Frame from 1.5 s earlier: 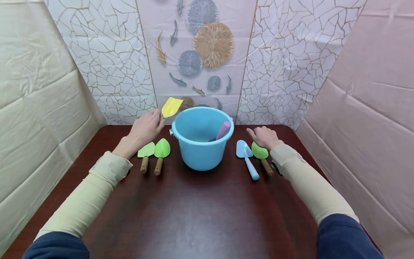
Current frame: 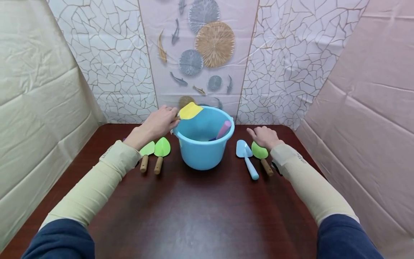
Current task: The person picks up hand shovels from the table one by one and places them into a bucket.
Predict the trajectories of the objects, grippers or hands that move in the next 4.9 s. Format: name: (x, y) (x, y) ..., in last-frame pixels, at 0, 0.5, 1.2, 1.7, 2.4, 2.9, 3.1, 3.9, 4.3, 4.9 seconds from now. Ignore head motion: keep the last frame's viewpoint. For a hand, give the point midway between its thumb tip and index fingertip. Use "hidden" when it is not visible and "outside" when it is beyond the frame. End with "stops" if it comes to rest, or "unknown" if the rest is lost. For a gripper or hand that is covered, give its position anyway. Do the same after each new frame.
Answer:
yellow hand shovel: (186, 113) (188, 116) (191, 117) (194, 118) (195, 122) (196, 126) (195, 127) (196, 131) (197, 132) (196, 135)
left hand: (181, 120) (183, 122) (185, 121) (189, 121) (190, 124) (191, 126) (191, 125) (192, 128) stops

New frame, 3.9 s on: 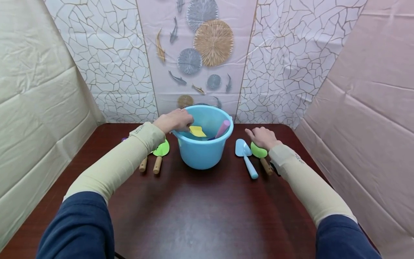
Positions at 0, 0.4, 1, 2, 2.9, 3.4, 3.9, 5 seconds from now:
yellow hand shovel: (195, 130) (196, 132) (194, 134) (193, 136) (191, 137) (191, 138) hidden hidden
right hand: (254, 136) (254, 135) (253, 136) (255, 136) (258, 139) (262, 140) (269, 145) (267, 157)

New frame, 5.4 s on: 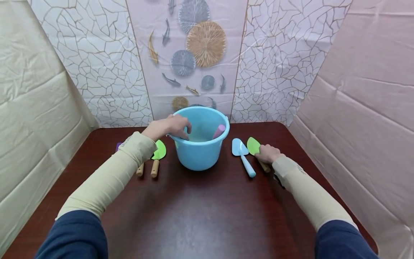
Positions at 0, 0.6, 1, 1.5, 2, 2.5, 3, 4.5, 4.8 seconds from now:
green hand shovel with wooden handle: (256, 150) (256, 150) (259, 149) (259, 143) (260, 139) (260, 134) (260, 131) (254, 122) (251, 120)
left hand: (194, 136) (197, 138) (199, 138) (193, 129) (175, 114) (161, 118) (158, 125) stops
right hand: (263, 156) (264, 157) (267, 156) (268, 149) (269, 145) (269, 141) (269, 138) (264, 129) (262, 127)

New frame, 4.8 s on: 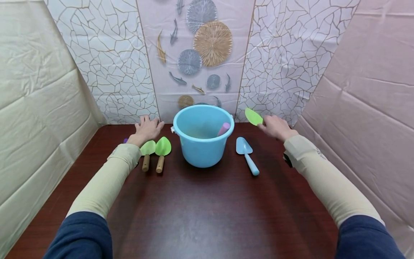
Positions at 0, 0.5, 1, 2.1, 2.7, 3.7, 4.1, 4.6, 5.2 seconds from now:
green hand shovel with wooden handle: (256, 119) (253, 117) (251, 114) (243, 109) (236, 108) (222, 113) (217, 117) (212, 120) (211, 121)
right hand: (266, 126) (264, 124) (261, 121) (254, 116) (248, 115) (235, 117) (229, 118) (224, 121) (222, 122)

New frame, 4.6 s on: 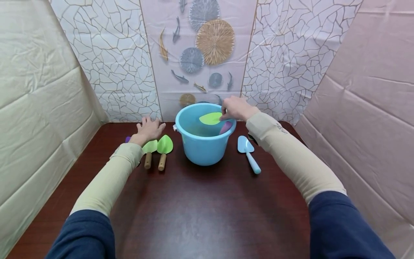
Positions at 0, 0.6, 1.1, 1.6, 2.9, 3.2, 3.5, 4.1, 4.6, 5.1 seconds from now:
green hand shovel with wooden handle: (214, 118) (213, 119) (212, 121) (212, 122) (212, 129) (211, 132) (212, 134) hidden hidden hidden
right hand: (226, 119) (225, 121) (224, 122) (223, 123) (221, 123) (221, 125) (221, 126) stops

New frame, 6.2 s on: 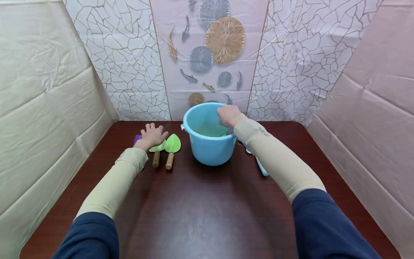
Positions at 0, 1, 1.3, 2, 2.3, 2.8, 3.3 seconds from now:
left hand: (170, 130) (161, 129) (159, 133) (153, 139) (151, 141) (151, 145) (146, 147)
right hand: (226, 120) (246, 99) (252, 104) (260, 112) (259, 113) (260, 116) (258, 118)

